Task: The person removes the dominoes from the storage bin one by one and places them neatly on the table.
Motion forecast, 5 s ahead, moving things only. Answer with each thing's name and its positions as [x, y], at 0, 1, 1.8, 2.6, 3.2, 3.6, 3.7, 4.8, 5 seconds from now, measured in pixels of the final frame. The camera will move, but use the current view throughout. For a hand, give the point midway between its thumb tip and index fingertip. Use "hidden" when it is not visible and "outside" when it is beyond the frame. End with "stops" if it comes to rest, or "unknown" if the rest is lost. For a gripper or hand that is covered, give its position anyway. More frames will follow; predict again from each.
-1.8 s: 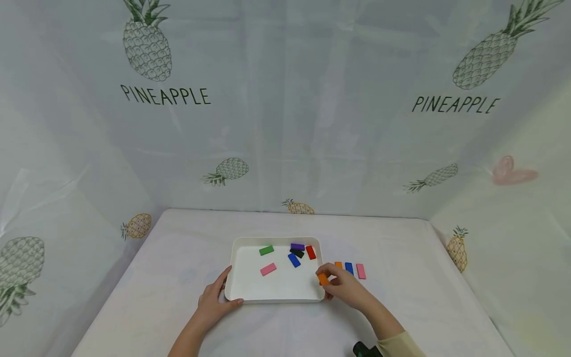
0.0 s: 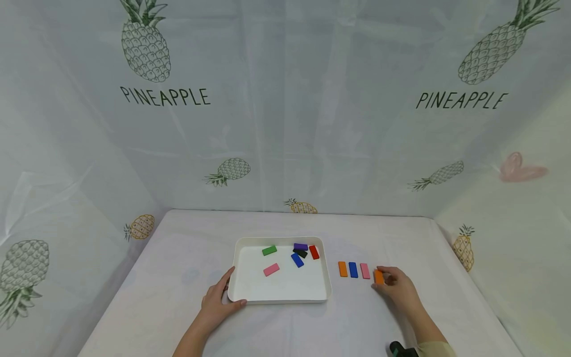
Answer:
black domino: [301, 253] [301, 253] [301, 253] [301, 253] [301, 253] [301, 253] [298, 253] [289, 265] [286, 270]
blue domino: [297, 260] [297, 260] [297, 260] [297, 260] [297, 260] [297, 260] [297, 260] [288, 274] [286, 281]
purple domino: [301, 246] [301, 246] [301, 246] [301, 246] [301, 246] [301, 246] [301, 246] [289, 260] [289, 265]
right hand: [379, 280] [380, 277] [380, 275] [316, 275] [295, 269] [292, 262] [292, 260] [286, 270] [285, 274]

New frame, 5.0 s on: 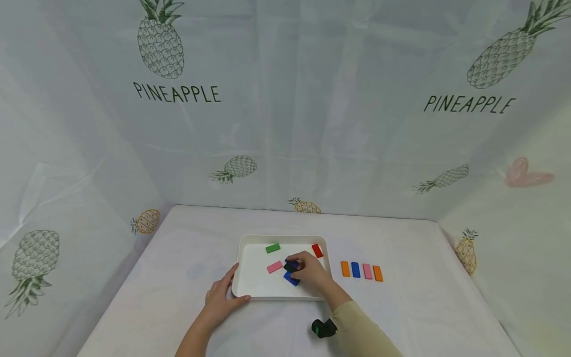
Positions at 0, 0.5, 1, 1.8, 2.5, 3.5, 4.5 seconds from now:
black domino: [291, 268] [291, 275] [292, 277] [309, 274] [347, 264] [387, 266] [390, 273]
right hand: [290, 272] [290, 279] [289, 284] [308, 279] [348, 269] [388, 271] [392, 279]

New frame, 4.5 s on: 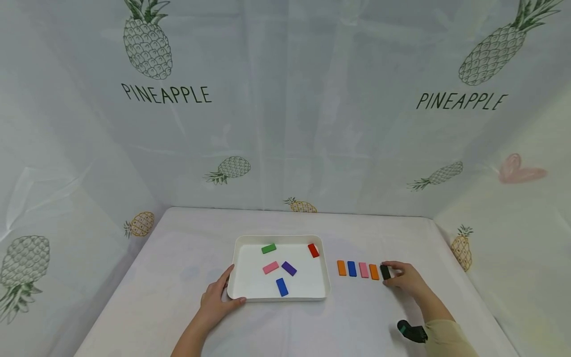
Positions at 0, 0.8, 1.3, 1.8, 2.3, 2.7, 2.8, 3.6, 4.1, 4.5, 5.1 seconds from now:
red domino: [313, 250] [313, 250] [313, 250] [313, 250] [313, 250] [313, 250] [312, 250] [310, 257] [311, 261] [312, 264] [320, 272]
right hand: [388, 278] [384, 269] [362, 259] [337, 255] [319, 258] [313, 258] [312, 258] [311, 262] [311, 266] [312, 269] [319, 277]

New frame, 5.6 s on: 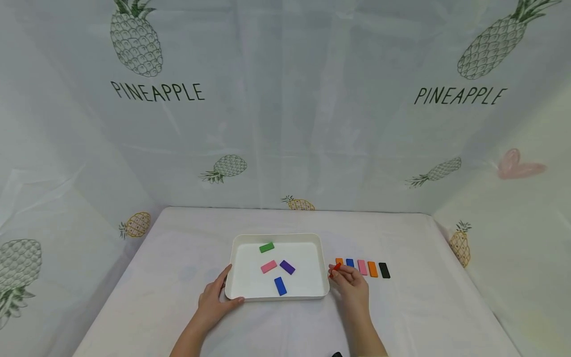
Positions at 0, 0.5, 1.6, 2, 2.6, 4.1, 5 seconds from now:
red domino: [335, 269] [353, 279] [347, 284] stops
right hand: [337, 272] [358, 278] [347, 284] [350, 291] [347, 292] [306, 275] [270, 268]

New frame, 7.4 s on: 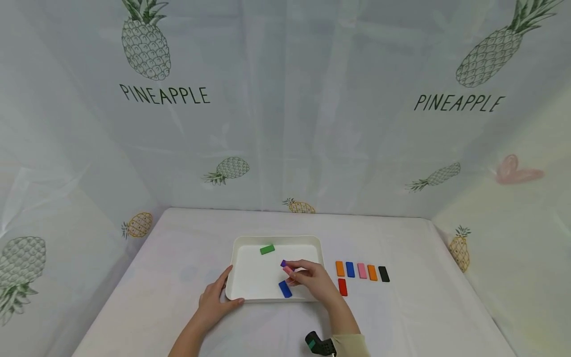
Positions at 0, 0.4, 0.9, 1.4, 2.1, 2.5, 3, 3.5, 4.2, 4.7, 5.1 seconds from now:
pink domino: [289, 271] [309, 272] [327, 278] [350, 284] [352, 287] stops
right hand: [289, 272] [312, 271] [332, 280] [356, 285] [357, 291] [358, 293] [358, 291] [357, 291] [353, 292] [322, 290] [300, 285]

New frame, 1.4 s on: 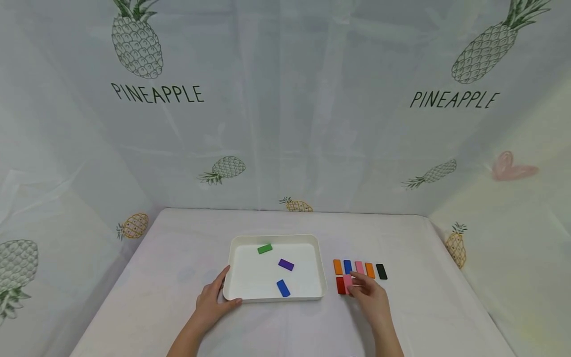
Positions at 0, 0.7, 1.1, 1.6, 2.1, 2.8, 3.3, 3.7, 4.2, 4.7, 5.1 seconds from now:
right hand: [353, 283] [355, 289] [356, 292] [355, 290] [355, 290] [350, 290] [319, 289] [298, 285] [282, 286] [281, 291] [283, 295]

